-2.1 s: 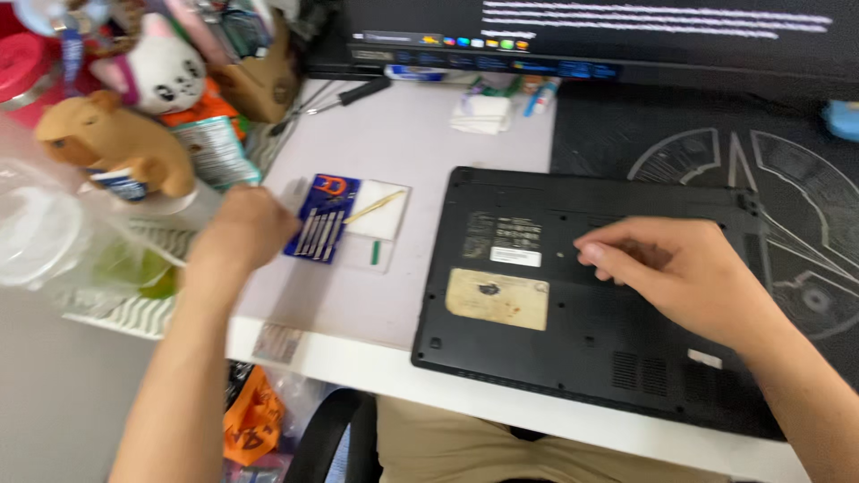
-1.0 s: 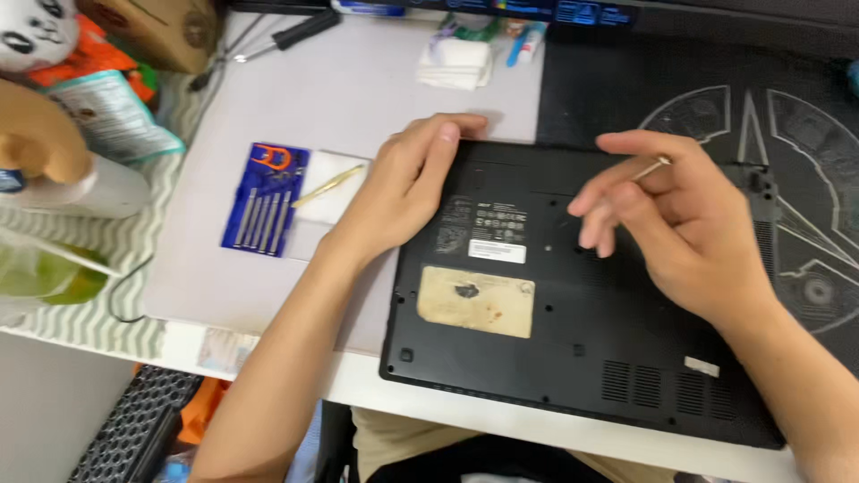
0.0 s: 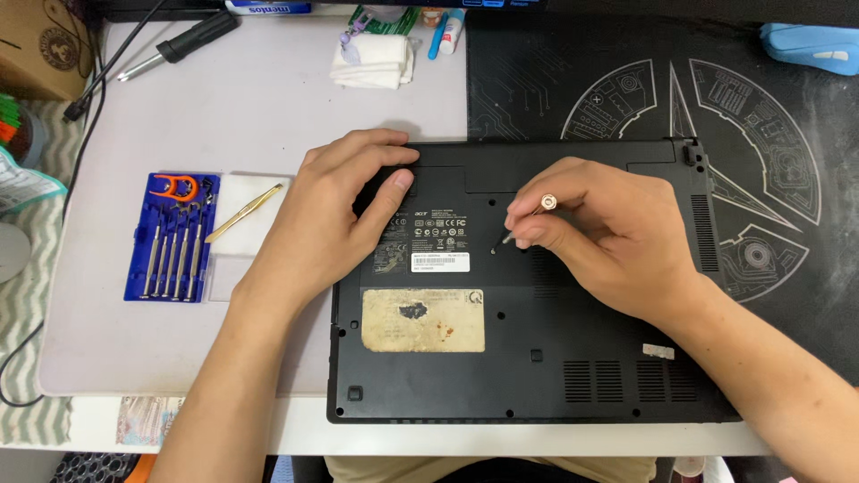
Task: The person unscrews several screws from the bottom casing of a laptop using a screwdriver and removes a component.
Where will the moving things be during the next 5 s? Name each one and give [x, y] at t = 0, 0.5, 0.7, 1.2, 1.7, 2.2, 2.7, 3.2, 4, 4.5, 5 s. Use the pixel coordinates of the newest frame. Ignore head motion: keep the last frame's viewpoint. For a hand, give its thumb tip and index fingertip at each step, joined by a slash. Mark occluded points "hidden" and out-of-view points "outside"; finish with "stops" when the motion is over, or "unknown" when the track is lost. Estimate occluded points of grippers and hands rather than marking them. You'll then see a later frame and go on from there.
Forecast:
small silver precision screwdriver: [525, 223] [515, 237] [509, 241] [494, 240] [515, 231] [500, 239] [506, 229] [521, 230] [539, 198] [529, 213] [520, 224]
left hand: [404, 177]/[418, 159] [408, 184]/[418, 167] [476, 260]/[496, 239] [506, 261]/[475, 260] [518, 249]/[522, 237] [522, 259]/[487, 263] [506, 257]/[507, 252] [479, 257]/[501, 246] [483, 265]/[499, 255] [488, 273]/[503, 255] [489, 274]/[506, 253]
right hand: [520, 219]/[519, 214] [504, 234]/[502, 212] [507, 233]/[521, 225] [513, 236]/[493, 214] [519, 220]/[520, 208] [493, 253]/[496, 232] [503, 242]/[503, 220] [528, 234]/[498, 192] [526, 210]/[530, 142] [540, 216]/[517, 175] [534, 223]/[500, 191]

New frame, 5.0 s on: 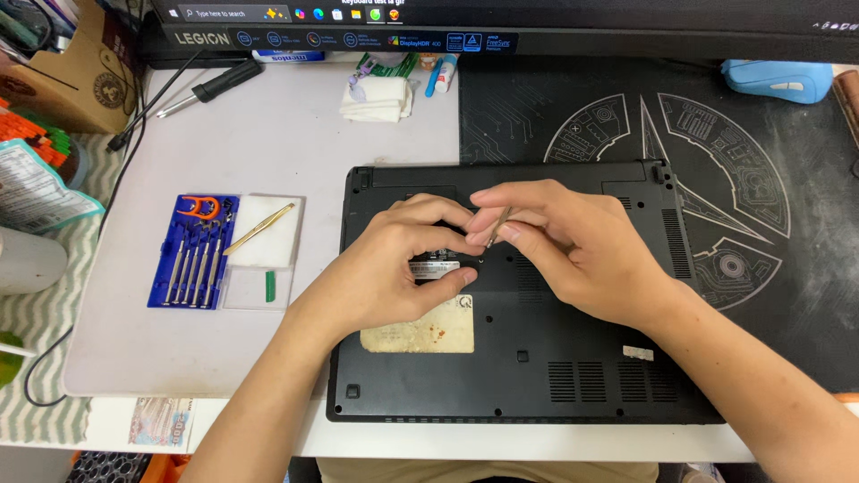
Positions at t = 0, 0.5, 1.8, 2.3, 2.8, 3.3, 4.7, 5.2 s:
small silver precision screwdriver: [498, 227] [563, 164] [644, 233] [543, 221] [515, 231] [517, 234] hidden [535, 224]
left hand: [475, 275]/[489, 255] [444, 225]/[447, 176] [445, 194]/[451, 165] [434, 194]/[443, 164] [352, 146]/[374, 134] [439, 232]/[461, 224] [509, 230]/[516, 230] [515, 230]/[523, 247]
right hand: [510, 226]/[479, 198] [555, 178]/[568, 118] [636, 241]/[630, 220] [545, 223]/[531, 209] [518, 224]/[509, 210] [522, 231]/[490, 202] [558, 212]/[509, 221] [526, 222]/[543, 222]

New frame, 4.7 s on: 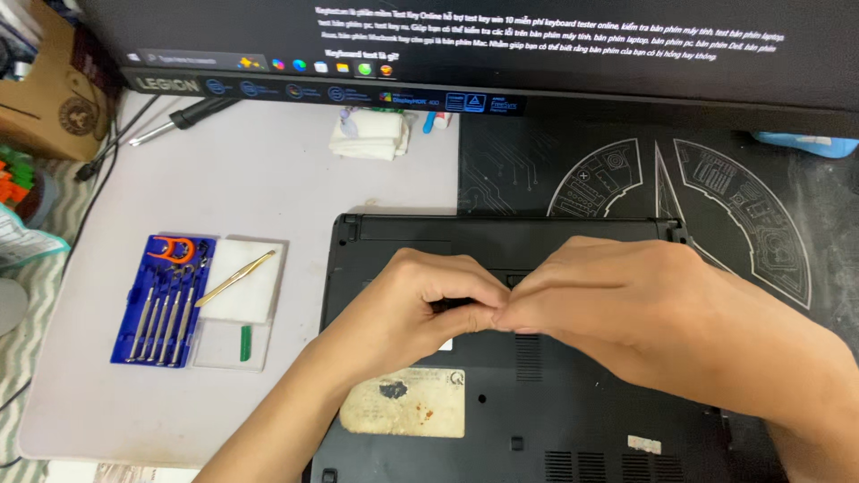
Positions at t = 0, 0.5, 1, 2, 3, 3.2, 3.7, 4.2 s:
left hand: [503, 318]/[512, 317] [511, 319]/[519, 333] [528, 336]/[497, 326] [496, 314]/[518, 328] [473, 259]/[500, 251] [474, 261]/[501, 253] stops
right hand: [559, 308]/[503, 322] [522, 329]/[542, 321] [577, 306]/[542, 336] [619, 323]/[521, 346] [622, 319]/[522, 326] [574, 310]/[542, 325] [597, 339]/[511, 328] [547, 314]/[528, 324]

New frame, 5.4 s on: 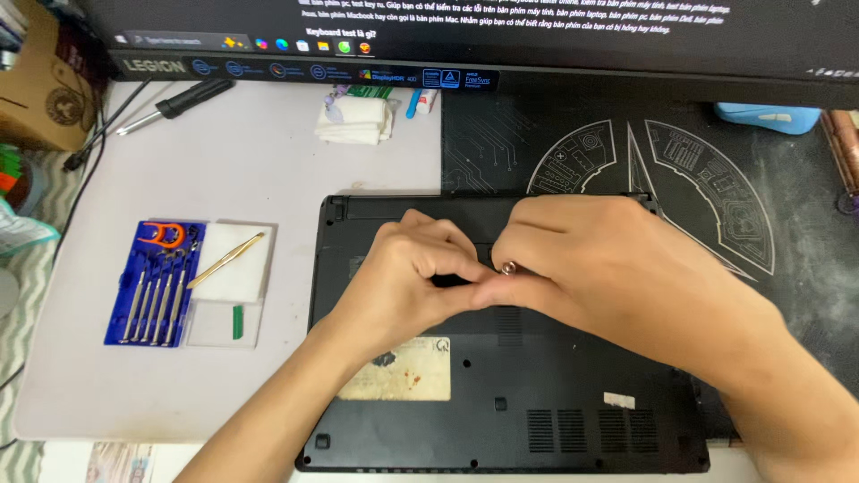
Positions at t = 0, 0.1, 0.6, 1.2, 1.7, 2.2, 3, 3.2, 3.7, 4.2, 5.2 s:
left hand: [506, 296]/[498, 290] [508, 301]/[503, 290] [513, 319]/[502, 309] [500, 318]/[484, 309] [495, 324]/[504, 312] [493, 324]/[503, 318] [426, 278]/[439, 248] [426, 274]/[439, 247] [387, 243]/[418, 227] [311, 194]/[358, 179] [399, 281]/[420, 211]
right hand: [485, 295]/[529, 286] [489, 296]/[529, 288] [539, 272]/[542, 294] [484, 282]/[537, 283] [563, 275]/[542, 299] [557, 288]/[502, 296] [474, 237]/[479, 255] [464, 240]/[469, 263] [465, 237]/[507, 254] [454, 252]/[496, 256] [471, 260]/[467, 257]

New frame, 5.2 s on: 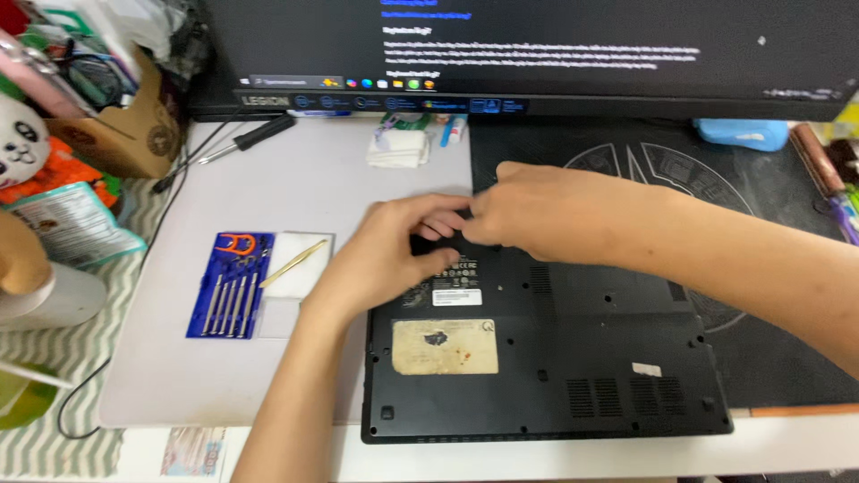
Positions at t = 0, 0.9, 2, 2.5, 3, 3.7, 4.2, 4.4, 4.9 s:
small silver precision screwdriver: hidden hidden hidden hidden hidden hidden hidden [507, 227] [781, 173]
left hand: [454, 258]/[469, 202] [402, 204]/[410, 179] [395, 214]/[406, 201] [393, 214]/[404, 199] [394, 215]/[407, 201] [393, 214]/[409, 201] [395, 213]/[411, 201] [398, 216]/[414, 202] [441, 206]/[446, 200]
right hand: [508, 245]/[504, 244] [500, 262]/[499, 226] [515, 244]/[508, 232] [486, 256]/[519, 225] [504, 234]/[494, 234] [481, 243]/[528, 224] [485, 226]/[505, 236] [507, 238]/[482, 237] [770, 166]/[778, 155]

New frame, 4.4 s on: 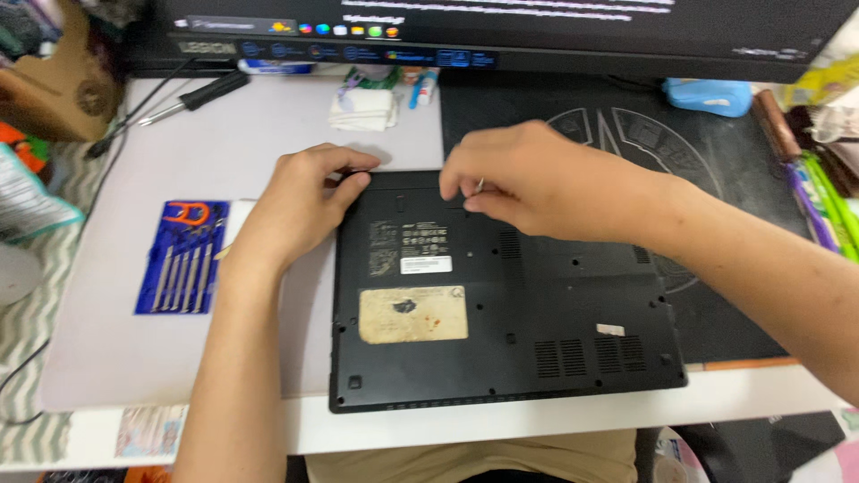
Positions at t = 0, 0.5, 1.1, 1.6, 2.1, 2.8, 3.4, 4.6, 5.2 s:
small silver precision screwdriver: [478, 188] [748, 132] [658, 159] [647, 168] [659, 165] [656, 164] [674, 160] [677, 158] [665, 157]
left hand: [365, 179]/[382, 165] [411, 167]/[415, 162] [437, 175]/[444, 164] [454, 177]/[460, 166] [631, 194]/[681, 152] [650, 194]/[657, 178] [671, 169]/[678, 171] [692, 162]/[712, 156] [675, 173]/[661, 188]
right hand: [478, 199]/[452, 198] [738, 125]/[747, 113] [635, 167]/[662, 128] [630, 172]/[672, 146] [638, 174]/[673, 156] [648, 158]/[676, 163] [704, 155]/[688, 160] [691, 156]/[676, 154] [675, 152]/[670, 150]

